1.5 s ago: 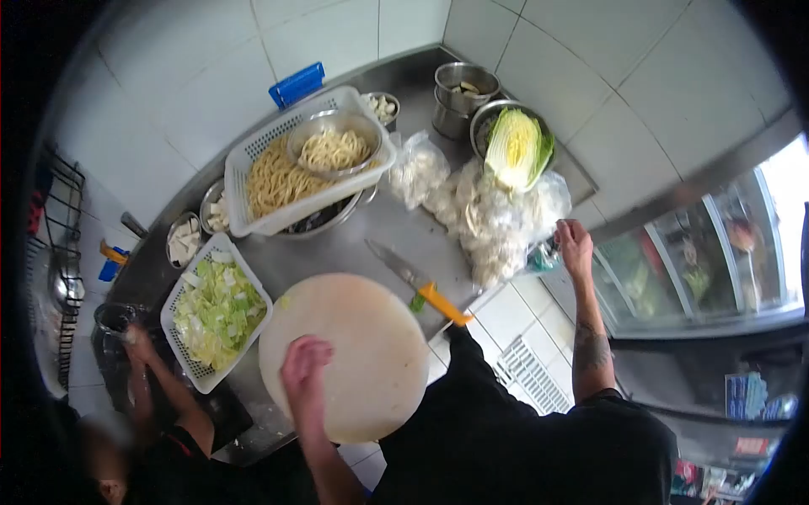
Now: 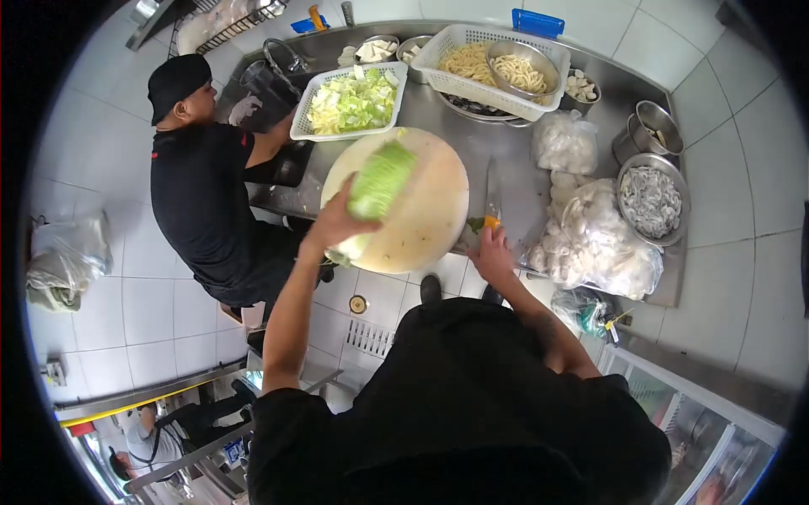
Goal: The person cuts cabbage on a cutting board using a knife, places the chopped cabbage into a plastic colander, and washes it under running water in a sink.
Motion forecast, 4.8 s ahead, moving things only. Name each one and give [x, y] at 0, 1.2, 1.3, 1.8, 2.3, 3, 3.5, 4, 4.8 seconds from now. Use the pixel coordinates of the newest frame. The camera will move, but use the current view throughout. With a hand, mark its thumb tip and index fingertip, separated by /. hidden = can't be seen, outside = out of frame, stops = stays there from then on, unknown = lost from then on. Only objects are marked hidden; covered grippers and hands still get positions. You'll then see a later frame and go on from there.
orange-handled kitchen knife: [493, 206] [418, 190] [418, 186] [413, 198] [417, 193] [396, 209] [409, 208] [388, 197] [402, 219]
napa cabbage wedge: [377, 189] [377, 216] [375, 211] [370, 209] [365, 212] [357, 216] [351, 211] [348, 218] [346, 221]
left hand: [377, 222]/[358, 172] [400, 202]/[402, 184] [399, 202]/[401, 184] [390, 209]/[390, 188] [375, 219]/[375, 201] [377, 220]/[377, 195] [376, 219]/[376, 196] [365, 229]/[361, 207] [368, 226]/[366, 203]
right hand: [473, 251]/[488, 232] [435, 219]/[425, 188] [437, 216]/[428, 188] [437, 230]/[420, 198] [435, 214]/[423, 188] [422, 242]/[404, 208] [420, 236]/[408, 206] [409, 224]/[394, 192] [412, 240]/[400, 213]

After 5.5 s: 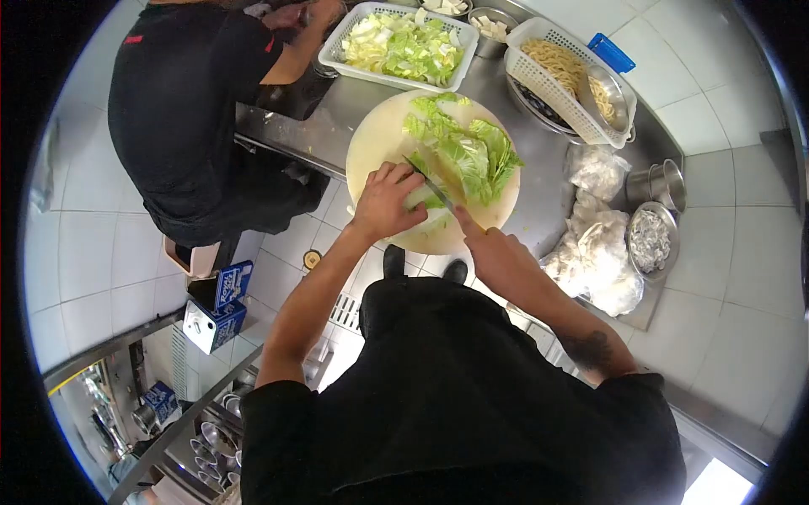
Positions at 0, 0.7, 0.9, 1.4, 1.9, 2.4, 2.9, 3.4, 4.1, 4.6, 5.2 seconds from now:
orange-handled kitchen knife: [447, 203] [437, 193] [452, 192] [443, 209] [434, 202] [432, 204] [457, 206] [429, 213] [417, 206] [424, 200] [404, 213]
napa cabbage wedge: [417, 202] [414, 198] [411, 201] [409, 200] [411, 198] [412, 198] [398, 201] [397, 202] [399, 199] [382, 199] [387, 206]
left hand: [419, 208]/[422, 180] [417, 210]/[417, 180] [413, 225]/[410, 182] [414, 219]/[414, 180] [418, 220]/[418, 183] [416, 214]/[416, 177] [401, 216]/[398, 187] [402, 212]/[404, 186] [403, 210]/[403, 186] [388, 216]/[385, 188] [390, 218]/[387, 192]
right hand: [481, 251]/[468, 209] [453, 223]/[450, 189] [466, 223]/[467, 188] [469, 253]/[460, 212] [460, 248]/[447, 205] [451, 244]/[441, 204] [461, 234]/[472, 225] [457, 251]/[461, 244] [433, 235]/[435, 227] [435, 229]/[443, 222] [421, 248]/[429, 246]

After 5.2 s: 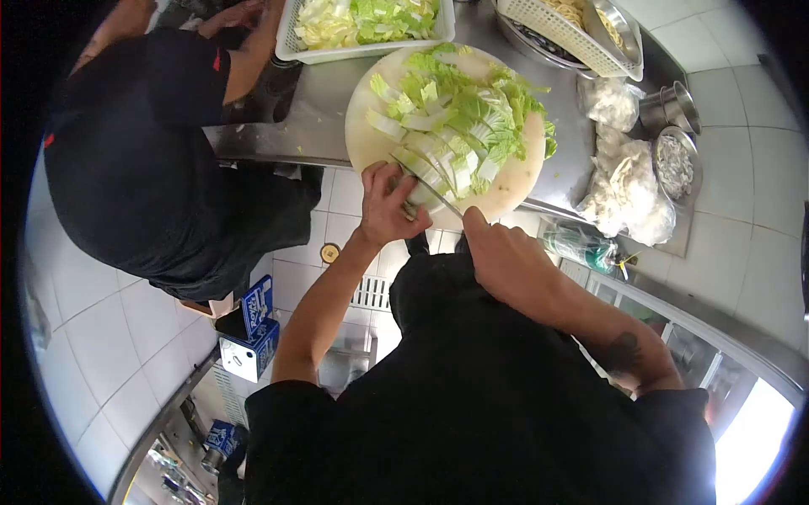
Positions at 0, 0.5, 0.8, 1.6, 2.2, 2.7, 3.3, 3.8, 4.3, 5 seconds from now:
orange-handled kitchen knife: [449, 206] [430, 186] [438, 194] [438, 196] [434, 210] [576, 205] [584, 140] [583, 140] [583, 131] [583, 131]
napa cabbage wedge: [416, 194] [416, 193] [416, 192] [349, 289] [191, 320] hidden hidden hidden hidden hidden
chopped cabbage pieces: [458, 124] [458, 124] [458, 124] [458, 124] [458, 124] [458, 124] [458, 124] [458, 124] [458, 124] [449, 96]
left hand: [422, 206]/[413, 179] [423, 205]/[417, 183] [424, 205]/[412, 179] [330, 298]/[337, 283] [192, 339]/[200, 328] [305, 327]/[302, 319] [337, 293]/[335, 286] [356, 278]/[353, 269] [350, 251]/[343, 247] [477, 180]/[444, 112]
right hand: [481, 243]/[489, 237] [447, 220]/[450, 210] [455, 218]/[459, 209] [452, 211]/[454, 206] [442, 226]/[450, 218] [564, 210]/[573, 209] [581, 158]/[591, 155] [572, 156]/[581, 154] [531, 121]/[521, 98] [483, 123]/[480, 82]

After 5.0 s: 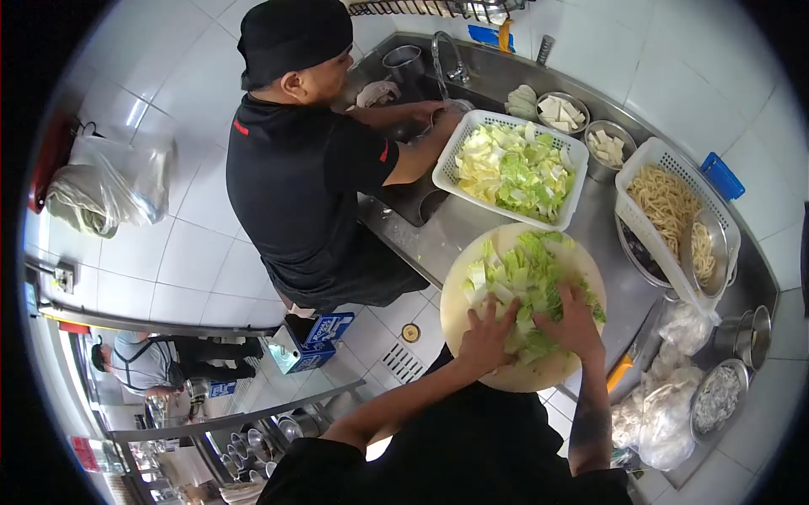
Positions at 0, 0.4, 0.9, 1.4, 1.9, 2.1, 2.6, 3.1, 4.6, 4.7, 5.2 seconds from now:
chopped cabbage pieces: [527, 288] [526, 291] [532, 297] [536, 304] [551, 247] [530, 165] [525, 178] [525, 178] [529, 178] [531, 168] [524, 174]
left hand: [514, 359]/[517, 299] [509, 355]/[514, 303] [513, 349]/[519, 302] [518, 324]/[528, 291] [542, 241]/[544, 209] [518, 176]/[515, 144] [496, 227]/[490, 180] [511, 354]/[521, 299] [518, 171]/[526, 146] [513, 156]/[522, 132] [508, 230]/[517, 187]
right hand: [541, 321]/[558, 284] [539, 322]/[552, 289] [547, 311]/[558, 289] [551, 308]/[559, 289] [554, 223]/[560, 212] [539, 153]/[550, 146] [555, 242]/[571, 218] [517, 334]/[536, 292] [552, 158]/[561, 140] [553, 146]/[560, 131] [561, 235]/[564, 219]

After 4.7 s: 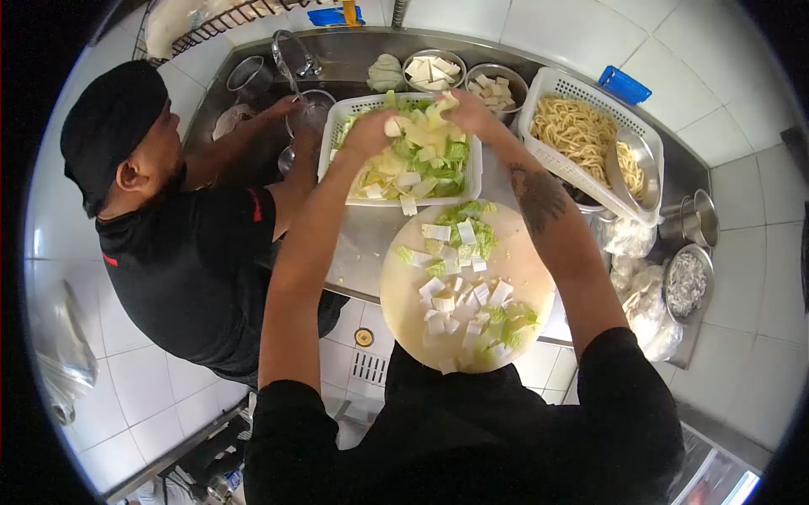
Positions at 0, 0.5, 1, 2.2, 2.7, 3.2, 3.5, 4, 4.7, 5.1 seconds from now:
left hand: [396, 139]/[398, 110] [424, 227]/[416, 178] [414, 219]/[401, 216] [459, 322]/[455, 256] [464, 291]/[459, 266] [418, 139]/[408, 119] [419, 251]/[418, 234] [397, 353]/[393, 340] [443, 363]/[467, 367] [423, 368]/[444, 365]
right hand: [438, 113]/[440, 94] [480, 207]/[477, 190] [474, 304]/[462, 282] [471, 302]/[487, 259] [471, 285]/[472, 262] [463, 143]/[465, 130] [449, 257]/[446, 234] [456, 302]/[446, 283] [475, 334]/[469, 317] [443, 329]/[433, 311]

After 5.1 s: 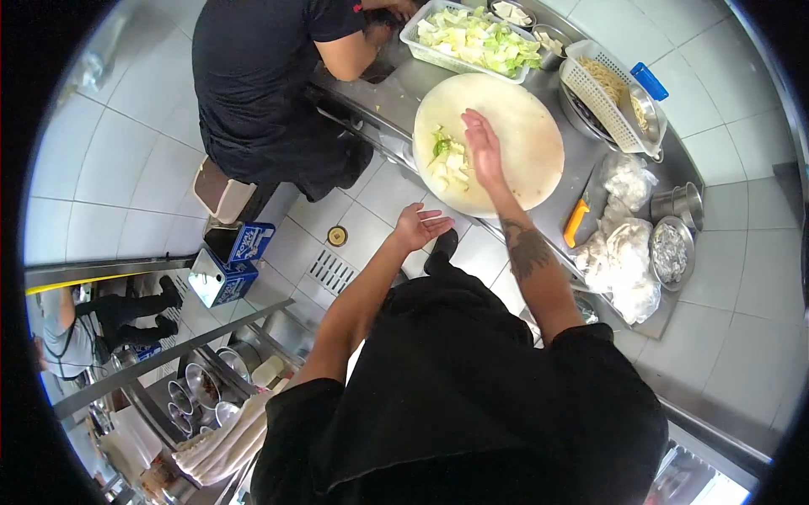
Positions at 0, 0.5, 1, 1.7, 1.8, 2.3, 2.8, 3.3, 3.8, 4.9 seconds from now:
left hand: [420, 204]/[440, 214] [425, 184]/[448, 195] [416, 184]/[437, 187] [411, 29]/[423, 36] [370, 104]/[381, 109] [373, 360]/[372, 365] [312, 260]/[317, 264] [318, 282]/[322, 286] [317, 280]/[320, 285] [323, 300]/[323, 304]
right hand: [476, 126]/[470, 116] [435, 151]/[430, 138] [407, 213]/[402, 194] [514, 46]/[517, 36] [516, 75]/[519, 66] [493, 100]/[502, 84] [512, 45]/[528, 39] [461, 37]/[473, 17] [484, 19]/[492, 9] [510, 93]/[525, 85]

